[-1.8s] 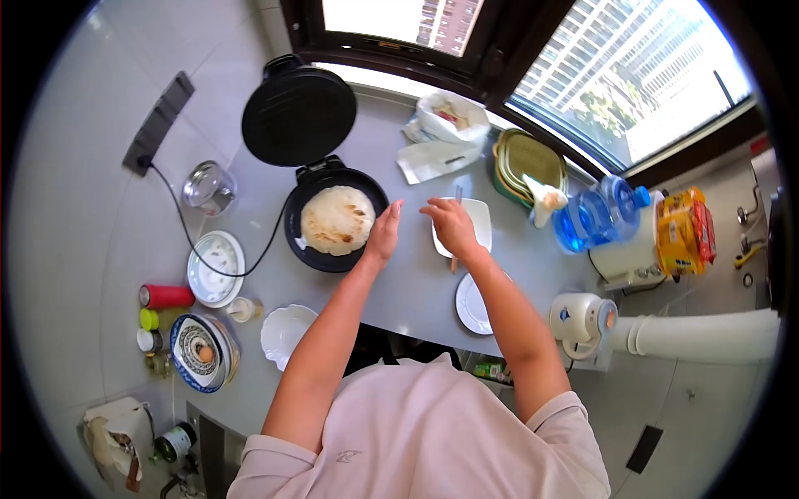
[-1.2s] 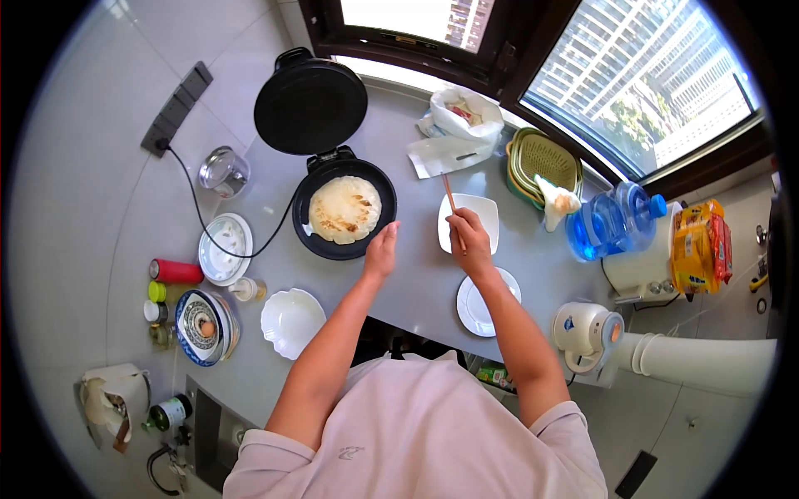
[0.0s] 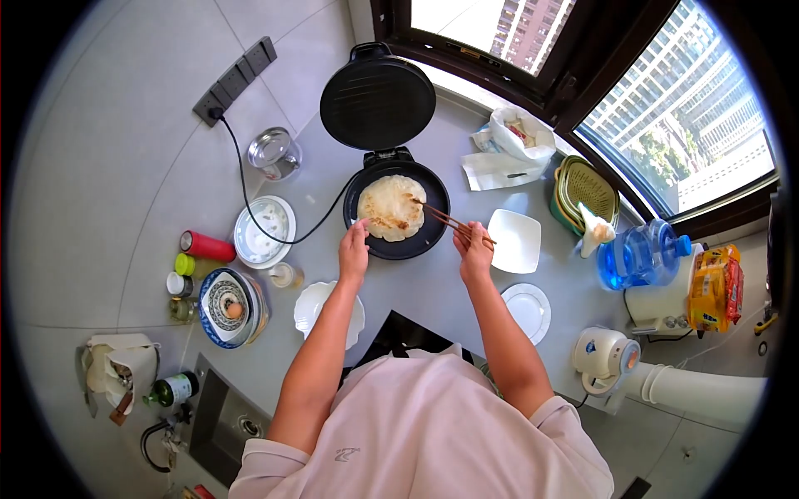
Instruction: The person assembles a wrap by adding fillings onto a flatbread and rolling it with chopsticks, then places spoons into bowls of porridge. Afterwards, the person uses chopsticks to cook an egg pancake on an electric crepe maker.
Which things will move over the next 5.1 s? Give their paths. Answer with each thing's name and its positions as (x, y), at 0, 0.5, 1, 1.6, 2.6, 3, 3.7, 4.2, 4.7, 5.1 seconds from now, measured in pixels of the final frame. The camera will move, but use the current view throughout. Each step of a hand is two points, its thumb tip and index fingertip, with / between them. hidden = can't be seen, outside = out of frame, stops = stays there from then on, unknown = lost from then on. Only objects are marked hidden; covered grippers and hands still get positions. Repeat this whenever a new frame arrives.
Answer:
pair of brown wooden chopsticks: (454, 223) (455, 223) (450, 223) (449, 212) (400, 269) (413, 237) (389, 252) (422, 236) (393, 261) (406, 260)
left hand: (358, 223)/(368, 221) (343, 227)/(353, 225) (349, 228)/(358, 226) (341, 232)/(350, 229) (361, 240)/(361, 233) (362, 240)/(362, 234) (360, 247)/(360, 239) (361, 245)/(361, 237) (359, 248)/(359, 240) (357, 251)/(356, 244)
right hand: (478, 223)/(469, 223) (478, 220)/(470, 222) (478, 217)/(466, 220) (467, 212)/(465, 204) (409, 283)/(403, 274) (418, 252)/(417, 241) (389, 273)/(386, 263) (428, 253)/(428, 246) (398, 278)/(398, 272) (411, 275)/(410, 268)

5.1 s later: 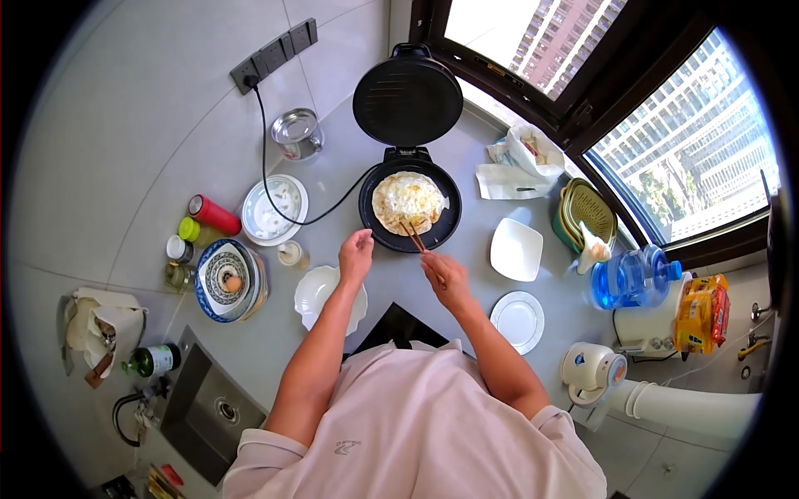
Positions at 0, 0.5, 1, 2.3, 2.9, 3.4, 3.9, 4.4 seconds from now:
pair of brown wooden chopsticks: (422, 249) (432, 251) (426, 249) (421, 209) (403, 233) (420, 251) (441, 257) (446, 254)
right hand: (424, 266)/(425, 258) (433, 266)/(434, 260) (427, 263)/(430, 257) (419, 219)/(420, 213) (401, 244)/(402, 240) (417, 264)/(420, 259) (437, 268)/(442, 263) (446, 263)/(450, 259)

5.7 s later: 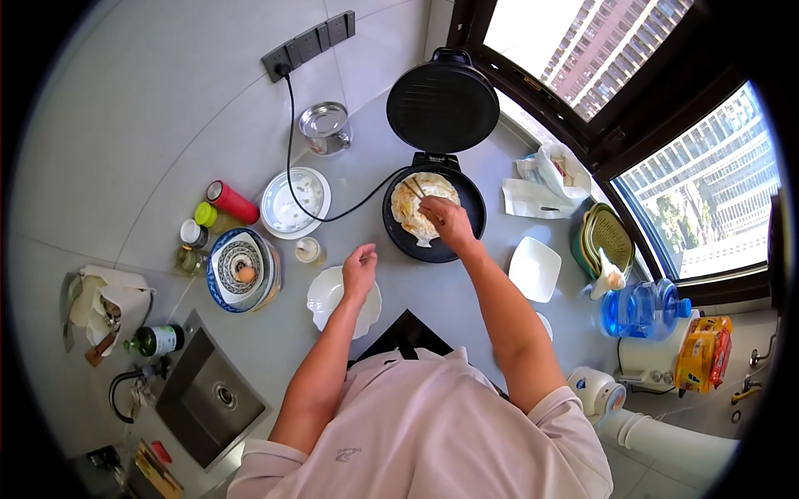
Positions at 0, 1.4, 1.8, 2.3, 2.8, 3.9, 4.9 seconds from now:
pair of brown wooden chopsticks: (426, 201) (483, 261) (472, 259) (442, 250) (435, 205) (487, 228) (448, 266)
round egg pancake: (424, 206) (438, 226) (432, 225) (421, 221) (418, 210) (448, 210) (437, 226)
left hand: (374, 253)/(373, 246) (392, 248)/(394, 241) (388, 250)/(390, 241) (380, 250)/(381, 242) (371, 246)/(371, 238) (392, 244)/(392, 237) (387, 253)/(389, 246)
right hand: (423, 212)/(425, 207) (481, 261)/(484, 262) (473, 259)/(477, 261) (437, 253)/(441, 251) (447, 194)/(441, 199) (484, 229)/(486, 230) (445, 271)/(449, 267)

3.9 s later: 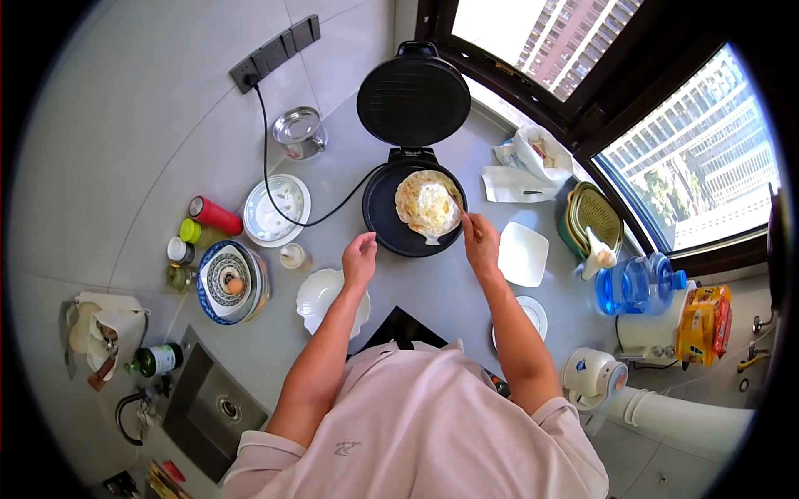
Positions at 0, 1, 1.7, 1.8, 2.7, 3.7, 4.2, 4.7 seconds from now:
pair of brown wooden chopsticks: (467, 217) (429, 259) (386, 225) (388, 216) (463, 220) (460, 261) (529, 325) (540, 352)
round egg pancake: (428, 203) (418, 220) (403, 208) (403, 205) (425, 211) stops
left hand: (373, 242)/(374, 235) (369, 252)/(371, 244) (351, 250)/(352, 242) (352, 251)/(352, 244) (378, 247)/(378, 241) (408, 258)/(409, 253) (486, 318)/(485, 307) (490, 325)/(487, 316)
right hand: (464, 219)/(466, 219) (426, 264)/(430, 260) (386, 239)/(390, 232) (386, 229)/(392, 223) (459, 226)/(463, 221) (461, 269)/(462, 264) (538, 333)/(533, 326) (548, 357)/(544, 351)

